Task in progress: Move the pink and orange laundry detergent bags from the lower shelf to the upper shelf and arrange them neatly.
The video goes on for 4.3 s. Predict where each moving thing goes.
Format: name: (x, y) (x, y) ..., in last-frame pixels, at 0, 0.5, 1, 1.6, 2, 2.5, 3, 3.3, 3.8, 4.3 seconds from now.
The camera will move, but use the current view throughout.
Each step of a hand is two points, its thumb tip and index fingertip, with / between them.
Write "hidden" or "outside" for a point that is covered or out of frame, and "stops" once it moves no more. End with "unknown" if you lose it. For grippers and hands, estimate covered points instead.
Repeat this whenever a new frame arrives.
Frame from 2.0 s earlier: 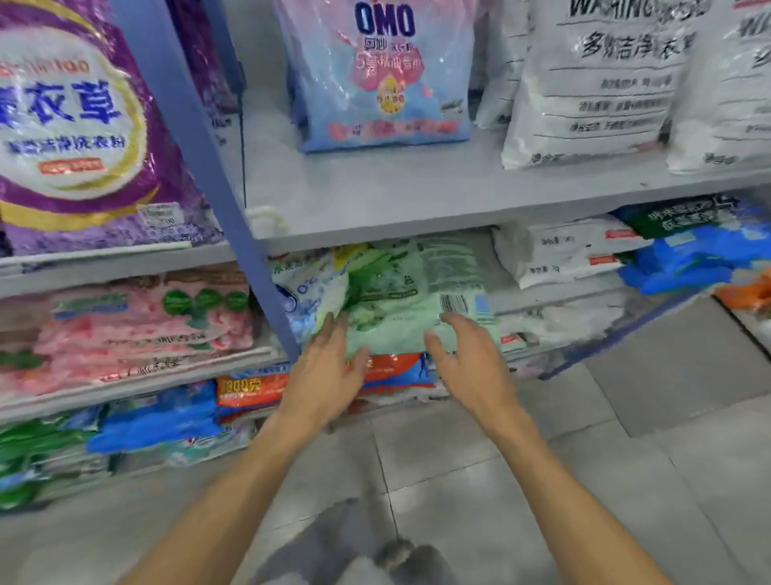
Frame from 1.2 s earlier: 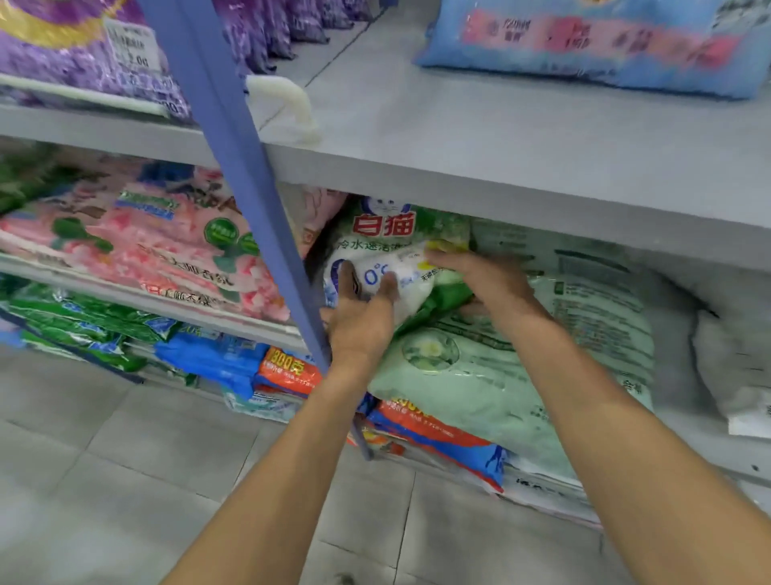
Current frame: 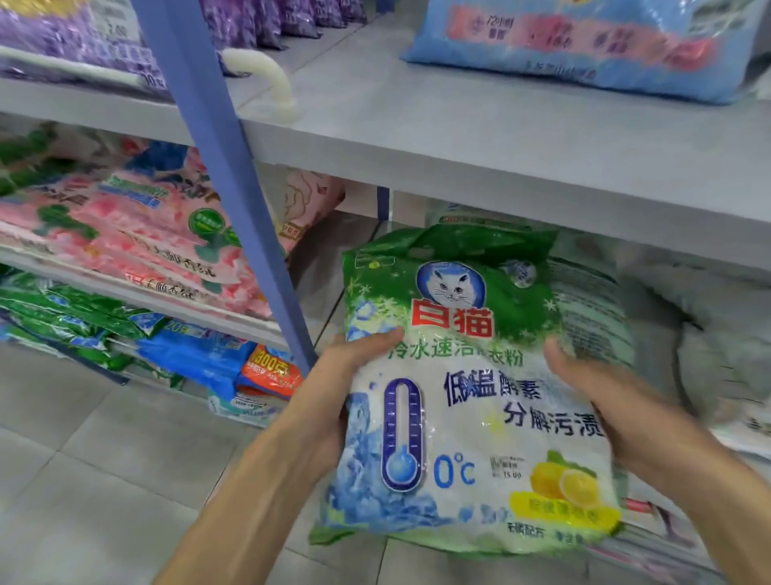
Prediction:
green and white White Cat detergent bag: (464, 386) (440, 463) (262, 563) outside outside outside outside outside outside outside
left hand: (413, 347)/(409, 347) (363, 443)/(373, 413) outside/(114, 491) unknown
right hand: (564, 347)/(507, 363) (513, 435)/(494, 405) (352, 567)/(362, 435) unknown

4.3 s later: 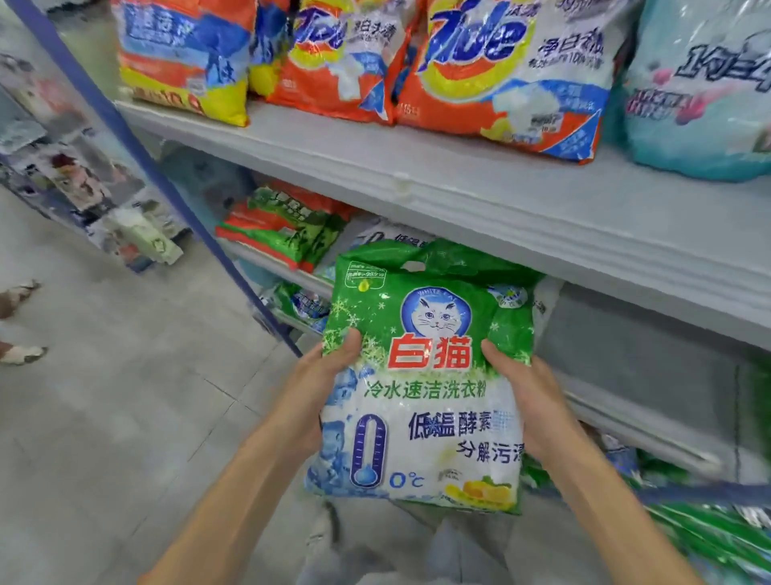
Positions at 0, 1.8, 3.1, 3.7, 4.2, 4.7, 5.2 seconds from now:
green and white White Cat detergent bag: (425, 376) (450, 257) (440, 264) (436, 265) (444, 269) stops
left hand: (363, 337)/(347, 341) (419, 235)/(408, 243) (406, 289)/(400, 241) (417, 308)/(423, 243) (406, 339)/(414, 296) (529, 495)/(541, 432) outside
right hand: (477, 339)/(490, 338) (490, 267)/(525, 282) (476, 301)/(490, 306) (439, 321)/(470, 287) (456, 355)/(483, 334) (634, 584)/(682, 575) outside

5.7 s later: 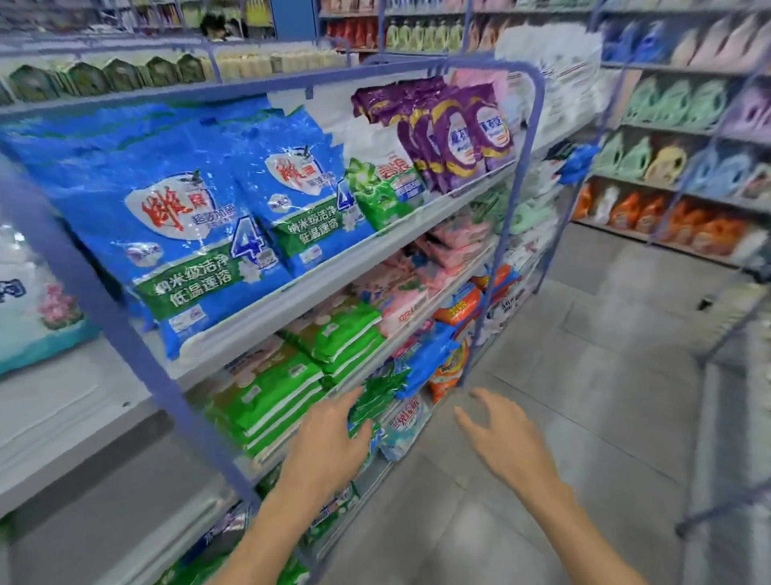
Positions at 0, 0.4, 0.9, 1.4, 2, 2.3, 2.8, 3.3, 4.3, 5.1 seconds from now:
pink floral detergent bag: (460, 229) (460, 229) (460, 229) (460, 229) (460, 229) (456, 221) (463, 227) (424, 244) (397, 271) (375, 289)
left hand: (372, 419)/(360, 384) (444, 324)/(440, 318) (495, 268)/(481, 256) (492, 241)/(472, 234) (472, 225)/(454, 238) (465, 215)/(459, 241) (464, 232)/(461, 230) (418, 248)/(393, 228) (380, 291)/(373, 287) (333, 278)/(324, 284)
right hand: (455, 408)/(467, 390) (514, 320)/(524, 315) (546, 256)/(546, 255) (530, 230)/(528, 231) (494, 219)/(488, 214) (477, 219)/(475, 224) (479, 215)/(468, 216) (432, 220)/(438, 217) (425, 263)/(425, 265) (389, 253)/(388, 254)

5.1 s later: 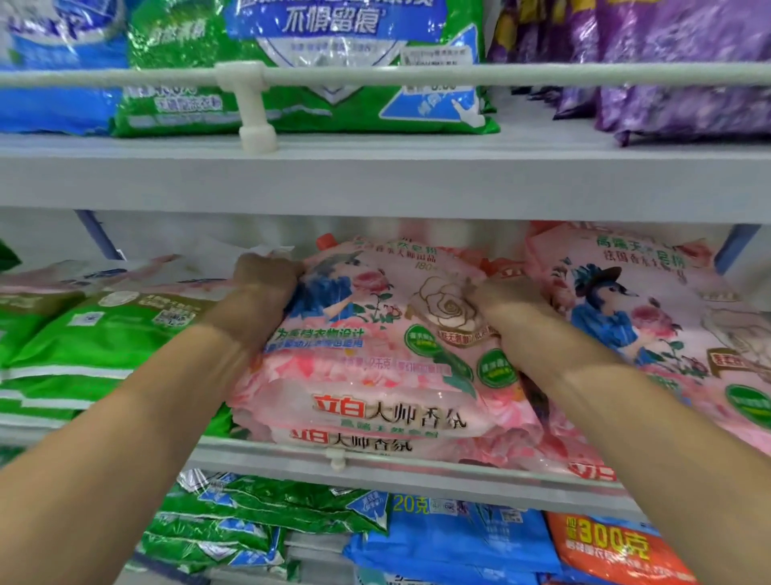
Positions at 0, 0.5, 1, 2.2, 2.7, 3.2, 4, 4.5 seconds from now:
pink floral detergent bag: (383, 338) (379, 331) (354, 334) stops
pink floral detergent bag: (657, 338) (657, 338) (644, 335) (611, 335) (628, 342) (606, 334) (608, 357) (608, 357)
left hand: (289, 261)/(288, 265) (371, 323)/(346, 274) (508, 336)/(491, 341) (540, 359)/(501, 318) (663, 421)/(549, 322) (598, 439)/(545, 357) outside unknown
right hand: (467, 292)/(483, 297) (470, 344)/(498, 355) (735, 330)/(761, 332) (769, 441)/outside (748, 406)/(729, 354) (700, 455)/(715, 370) outside unknown

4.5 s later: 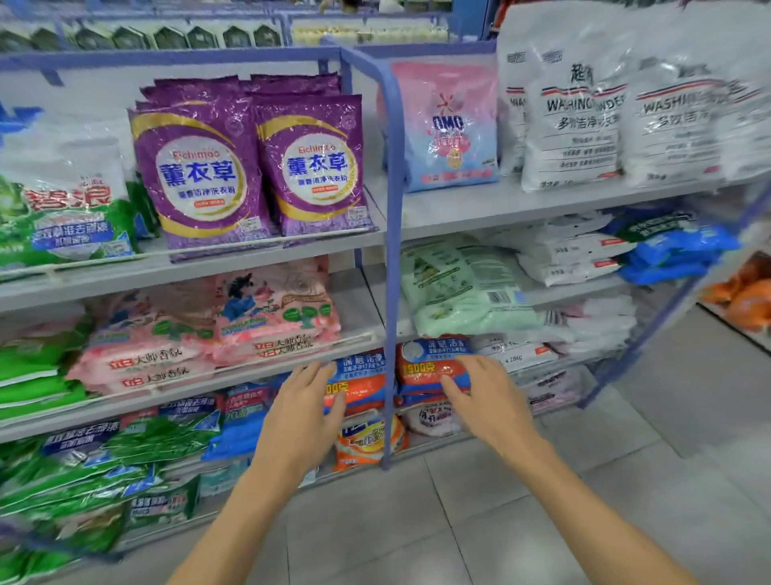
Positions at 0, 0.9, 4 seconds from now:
light green panda detergent bag: (464, 287) (464, 287) (448, 310)
left hand: (342, 389)/(328, 355) (491, 341)/(470, 323) (430, 324)/(440, 323)
right hand: (447, 374)/(458, 355) (557, 316)/(556, 305) (494, 274)/(498, 275)

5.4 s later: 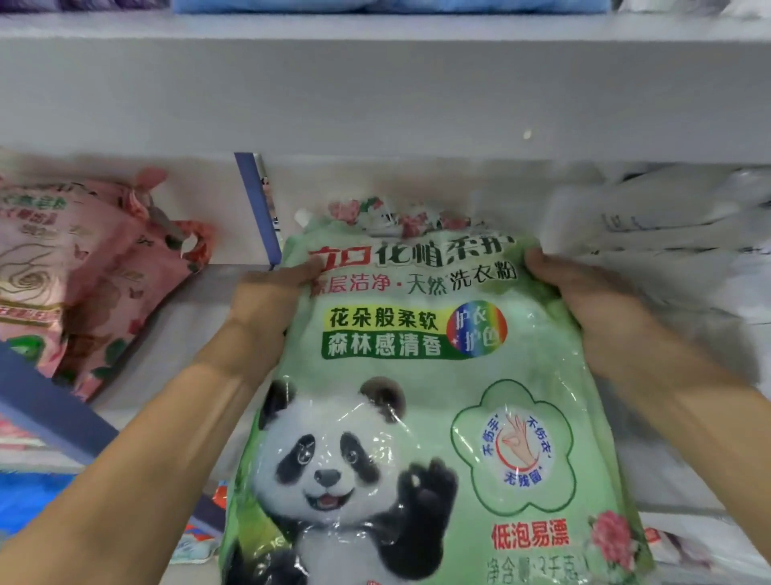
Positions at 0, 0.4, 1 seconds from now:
light green panda detergent bag: (424, 404) (415, 386) (405, 373)
left hand: (331, 265)/(321, 283) (326, 257)/(309, 272) (341, 441)/(303, 362)
right hand: (519, 257)/(508, 267) (510, 274)/(525, 279) (508, 441)/(534, 406)

